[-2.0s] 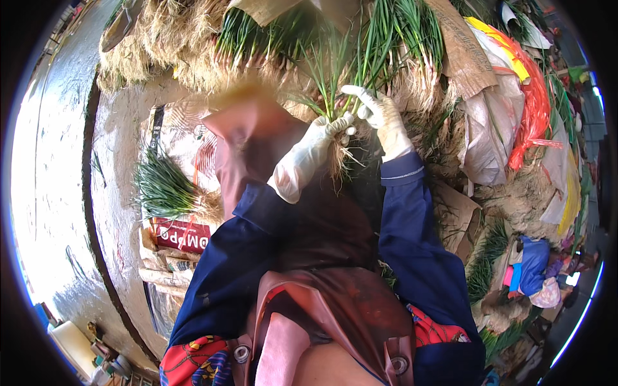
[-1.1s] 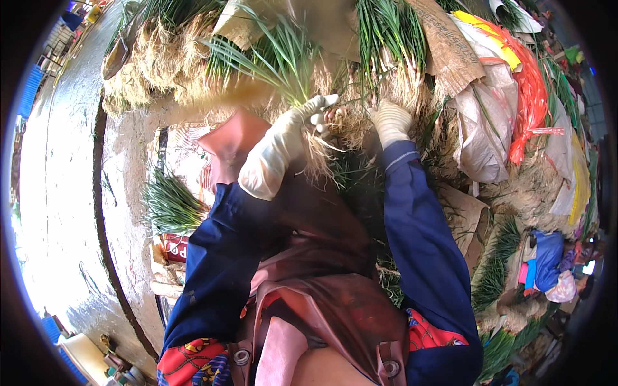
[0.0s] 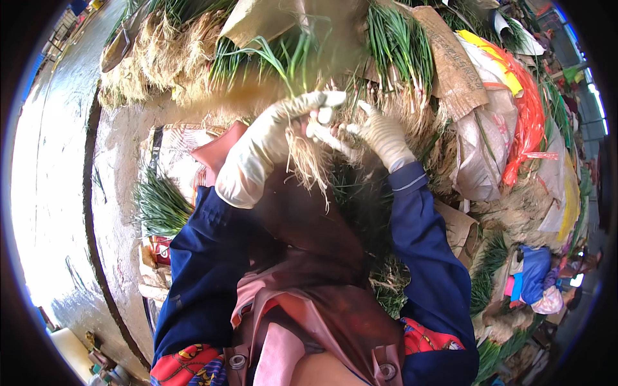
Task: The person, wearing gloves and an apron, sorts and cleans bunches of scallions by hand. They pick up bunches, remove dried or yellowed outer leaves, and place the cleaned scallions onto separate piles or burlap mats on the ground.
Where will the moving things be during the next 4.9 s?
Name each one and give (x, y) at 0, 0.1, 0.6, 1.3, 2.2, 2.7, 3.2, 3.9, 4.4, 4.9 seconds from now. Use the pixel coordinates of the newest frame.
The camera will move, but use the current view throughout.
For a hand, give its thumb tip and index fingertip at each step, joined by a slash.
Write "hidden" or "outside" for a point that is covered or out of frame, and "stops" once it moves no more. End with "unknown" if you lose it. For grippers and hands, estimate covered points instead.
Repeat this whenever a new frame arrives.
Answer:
bunch of scallions: (297, 91) (299, 72) (327, 104) (306, 96) (322, 113) (322, 93) (323, 93) (325, 97) (325, 100) (335, 101)
single scallion: hidden hidden hidden hidden hidden hidden hidden (376, 65) (364, 77) (364, 86)
left hand: (310, 95)/(327, 100) (313, 76)/(319, 80) (353, 116)/(351, 128) (332, 102)/(337, 102) (347, 129)/(353, 134) (339, 103)/(345, 102) (348, 102)/(355, 99) (353, 107)/(351, 112) (349, 105)/(351, 109) (356, 107)/(356, 112)
right hand: (346, 122)/(357, 95) (370, 95)/(386, 99) (352, 132)/(356, 129) (368, 88)/(381, 86) (354, 115)/(356, 115) (390, 94)/(393, 95) (383, 112)/(394, 107) (382, 88)/(391, 88) (356, 103)/(356, 105) (360, 118)/(362, 120)

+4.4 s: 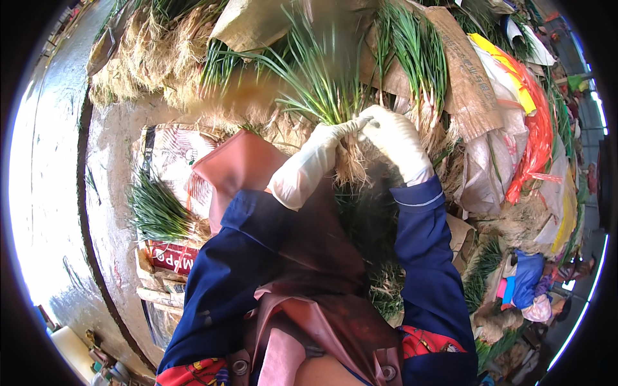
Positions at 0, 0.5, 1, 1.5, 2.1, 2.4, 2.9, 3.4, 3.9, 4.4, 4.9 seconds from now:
bunch of scallions: (336, 111) (347, 113) (344, 118) (318, 93) (354, 115) (353, 121) (359, 123) (343, 108) (355, 120) (358, 123) (351, 109)
single scallion: (380, 89) (379, 98) (389, 102) hidden hidden hidden hidden hidden hidden hidden hidden
left hand: (361, 119)/(363, 123) (369, 122)/(368, 126) (359, 139)/(366, 140) (325, 99)/(344, 89) (378, 126)/(378, 133) (375, 138)/(372, 136) (376, 135)/(387, 135) (357, 118)/(372, 114) (377, 133)/(381, 135) (374, 137)/(377, 141) (376, 117)/(375, 120)
right hand: (369, 117)/(369, 118) (373, 136)/(374, 136) (379, 112)/(375, 114) (350, 148)/(353, 144) (386, 137)/(398, 140) (382, 117)/(377, 117) (401, 111)/(383, 114) (376, 187)/(382, 182) (377, 154)/(384, 152) (391, 122)/(386, 127) (423, 105)/(431, 114)

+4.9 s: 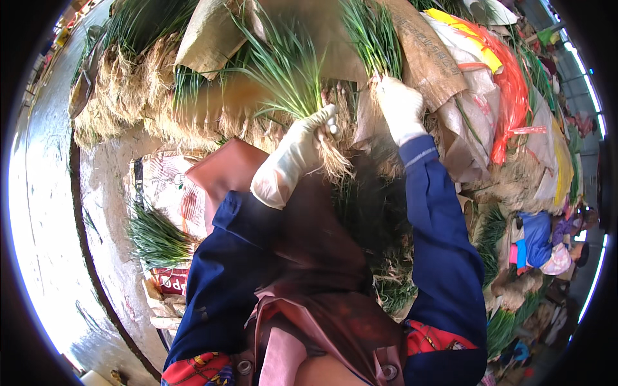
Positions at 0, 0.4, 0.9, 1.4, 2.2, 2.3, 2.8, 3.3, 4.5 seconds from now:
bunch of scallions: (308, 105) (316, 115) (316, 119) (333, 118) (328, 119) (327, 118) (332, 119) (310, 115) (328, 136)
left hand: (332, 107)/(334, 110) (344, 122)/(343, 127) (335, 131)/(335, 130) (351, 125)/(349, 126) (351, 129)/(355, 124) (351, 128)/(357, 123) (350, 132)/(356, 128) (323, 128)/(336, 115) (344, 154)/(347, 155)
right hand: (380, 86)/(391, 93) (353, 128)/(366, 110) (372, 110)/(377, 91) (360, 138)/(369, 133) (375, 107)/(358, 103) (374, 104)/(357, 100) (364, 113)/(360, 106) (385, 185)/(387, 175) (373, 133)/(370, 135)

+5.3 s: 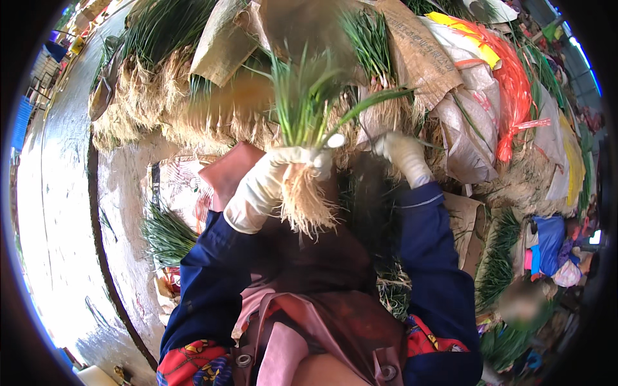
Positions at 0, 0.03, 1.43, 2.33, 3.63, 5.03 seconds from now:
bunch of scallions: (302, 135) (287, 131) (311, 118) (315, 118) (303, 125) (319, 114)
left hand: (298, 152)/(317, 147) (283, 148)/(302, 140) (329, 128)/(343, 126) (334, 126)/(339, 126) (325, 145)/(329, 145) (339, 117)/(340, 120)
right hand: (371, 155)/(370, 160) (375, 171)/(377, 175) (353, 109)/(356, 115) (346, 104)/(342, 114) (336, 98)/(341, 105) (361, 141)/(364, 138)

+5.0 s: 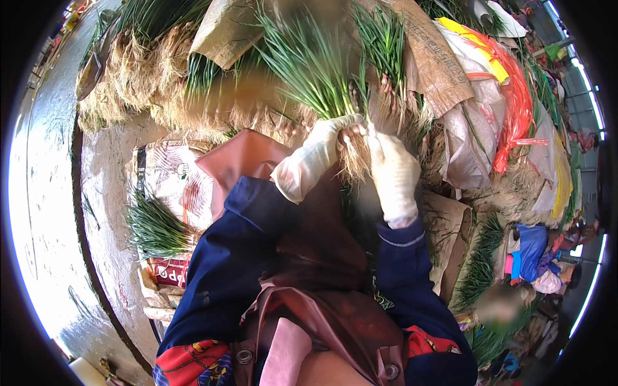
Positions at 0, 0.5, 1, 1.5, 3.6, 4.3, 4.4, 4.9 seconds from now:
bunch of scallions: (336, 108) (334, 110) (308, 99) (331, 110) (329, 107) (333, 108) (335, 109) (327, 105)
left hand: (357, 114)/(357, 117) (352, 126)/(359, 124) (323, 112)/(338, 100) (354, 125)/(365, 122) (354, 118)/(361, 107) (353, 122)/(363, 115) (354, 125)/(361, 121) (339, 120)/(357, 115)
right hand: (379, 143)/(382, 140) (356, 104)/(350, 107) (373, 136)/(373, 139) (377, 105)/(377, 112) (422, 221)/(428, 220) (403, 100)/(413, 99) (386, 121)/(393, 114) (355, 103)/(346, 100)

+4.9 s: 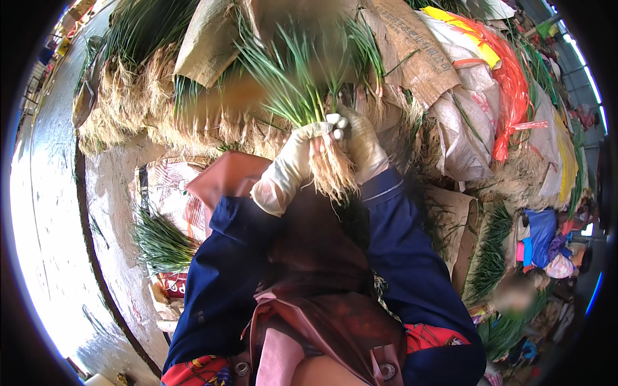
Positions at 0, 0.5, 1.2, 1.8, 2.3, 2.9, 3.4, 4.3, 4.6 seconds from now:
bunch of scallions: (311, 112) (319, 110) (322, 116) (313, 115) (296, 109) (314, 115) (317, 106) (307, 113) (308, 116)
left hand: (323, 126)/(342, 119) (334, 124)/(345, 110) (336, 127)/(350, 120) (332, 123)/(350, 122) (309, 118)/(325, 102) (332, 121)/(343, 120) (331, 116)/(343, 105) (320, 128)/(337, 120) (322, 133)/(338, 128)
right hand: (340, 106)/(332, 105) (380, 86)/(387, 97) (357, 105)/(349, 115) (347, 96)/(330, 97) (368, 168)/(381, 173) (350, 135)/(352, 134) (353, 160)/(351, 159) (342, 113)/(342, 110) (359, 93)/(352, 99)

